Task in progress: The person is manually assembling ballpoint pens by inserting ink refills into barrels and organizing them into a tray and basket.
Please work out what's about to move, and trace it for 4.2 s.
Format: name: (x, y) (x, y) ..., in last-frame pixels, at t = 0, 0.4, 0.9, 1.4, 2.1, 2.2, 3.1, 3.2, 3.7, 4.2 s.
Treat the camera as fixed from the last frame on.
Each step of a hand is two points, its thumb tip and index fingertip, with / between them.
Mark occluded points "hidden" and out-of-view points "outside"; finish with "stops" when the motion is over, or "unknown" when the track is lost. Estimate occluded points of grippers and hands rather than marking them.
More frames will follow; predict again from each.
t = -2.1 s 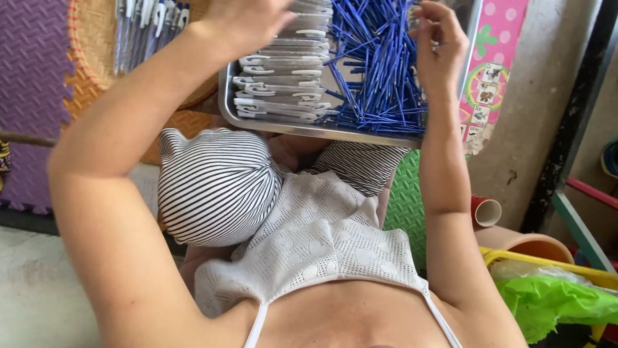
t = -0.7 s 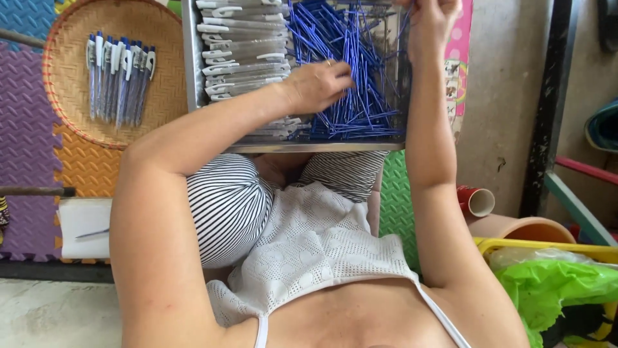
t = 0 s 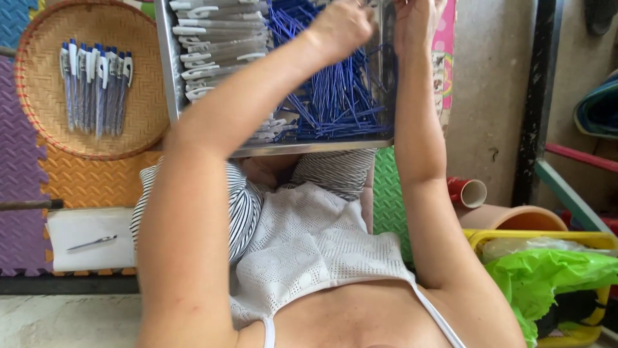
blue ink refill: hidden outside outside outside (346, 2) (343, 6) (347, 3) outside (399, 26) (382, 57)
small metal spring: hidden hidden hidden hidden hidden hidden hidden hidden (314, 51) (321, 69)
left hand: (355, 27)/(362, 22) (369, 36)/(366, 37) (358, 39)/(367, 34) (360, 53)/(372, 37) (333, 34)/(331, 21) (333, 33)/(330, 22) (323, 39)/(331, 24) (321, 40)/(326, 19) (315, 62)/(315, 41) (321, 80)/(321, 57)

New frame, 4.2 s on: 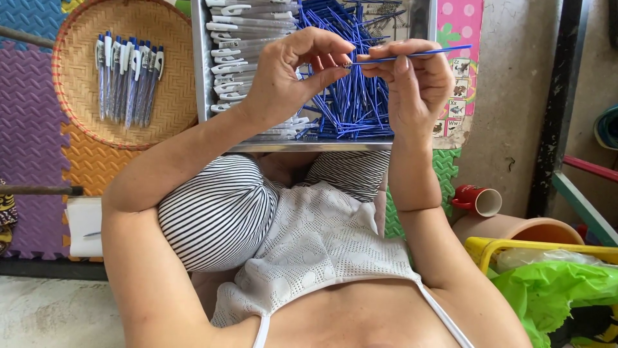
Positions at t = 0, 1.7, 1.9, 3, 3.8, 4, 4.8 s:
blue ink refill: (410, 55) (400, 84) (400, 89) (406, 84) hidden hidden hidden
clear pen barrel with white clip: hidden hidden hidden (343, 69) (326, 82) (312, 70) (312, 74)
right hand: (403, 60)/(397, 48) (411, 87)/(403, 75) (409, 91)/(398, 80) (400, 82)/(391, 71) (413, 68)/(417, 49) (398, 89)/(396, 79) (396, 84)/(391, 69)

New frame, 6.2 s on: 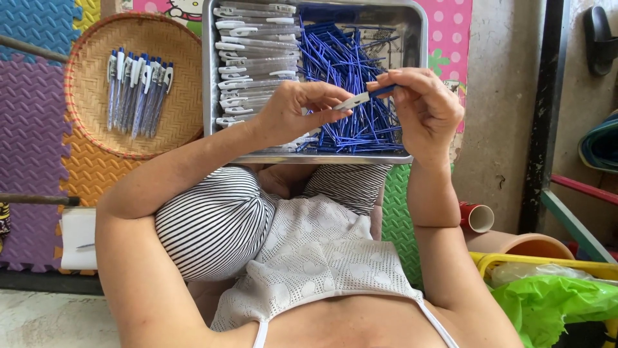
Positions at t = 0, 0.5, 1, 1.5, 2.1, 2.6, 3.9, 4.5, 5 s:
clear pen barrel with white clip: (340, 106) (339, 108) (338, 100) (350, 93) (350, 78) (338, 96) (351, 112) (116, 63) hidden
blue pen push button: (381, 91) (376, 94) (379, 72) (395, 60) (383, 49) (377, 88) (384, 103) hidden hidden
left hand: (343, 118)/(354, 99) (341, 117)/(354, 100) (342, 112)/(351, 89) (339, 120)/(351, 91) (339, 105)/(337, 87) (331, 104)/(331, 94) (338, 122)/(343, 111) (122, 72)/(117, 63) (139, 47)/(115, 27)
right hand: (394, 89)/(392, 75) (383, 88)/(378, 78) (380, 76)/(374, 58) (398, 71)/(393, 43) (329, 82)/(369, 19) (399, 81)/(343, 67) (336, 110)/(354, 87) (423, 29)/(463, 2) (399, 46)/(427, 15)

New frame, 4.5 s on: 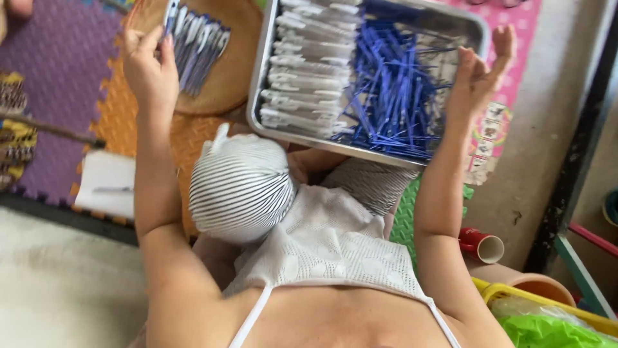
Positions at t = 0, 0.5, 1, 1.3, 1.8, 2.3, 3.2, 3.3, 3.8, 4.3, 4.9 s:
left hand: (171, 39)/(168, 29) (193, 18)/outside unknown
right hand: (467, 49)/(513, 30) (440, 63)/(474, 37) (460, 50)/(480, 28) (427, 50)/(425, 34) (419, 47)/(421, 43) (443, 38)/(438, 35) (397, 67)/(399, 54) (410, 62)/(414, 45) (383, 143)/(391, 122) (354, 154)/(348, 144) (398, 86)/(389, 80)

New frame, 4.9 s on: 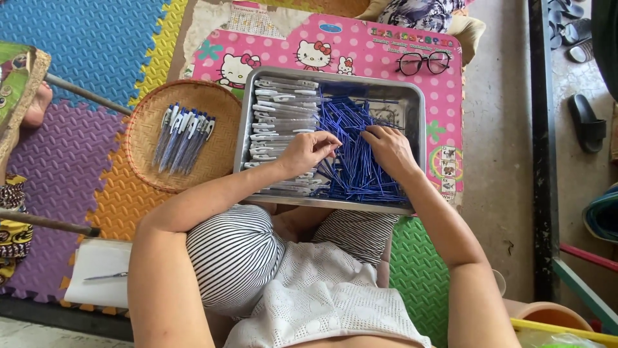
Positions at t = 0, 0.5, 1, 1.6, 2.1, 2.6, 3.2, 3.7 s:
blue ink refill: hidden hidden (381, 124) (414, 148) (391, 146) (398, 134) (392, 145) (395, 140)
clear pen barrel with white clip: hidden hidden hidden hidden hidden hidden (292, 92) (326, 99)
small metal spring: hidden hidden hidden (350, 134) (350, 138) hidden hidden (363, 128)
left hand: (334, 146)/(340, 146) (330, 122)/(336, 124) (332, 103)/(334, 98) (344, 143)/(344, 131) (347, 146)/(351, 135) (306, 94)/(304, 88) (267, 103)/(278, 102) (316, 94)/(320, 80)
right hand: (370, 139)/(362, 135) (391, 134)/(388, 128) (421, 134)/(421, 125) (425, 155)/(418, 145) (402, 152)/(395, 146) (406, 136)/(402, 132) (404, 146)/(397, 141) (407, 148)/(402, 138)

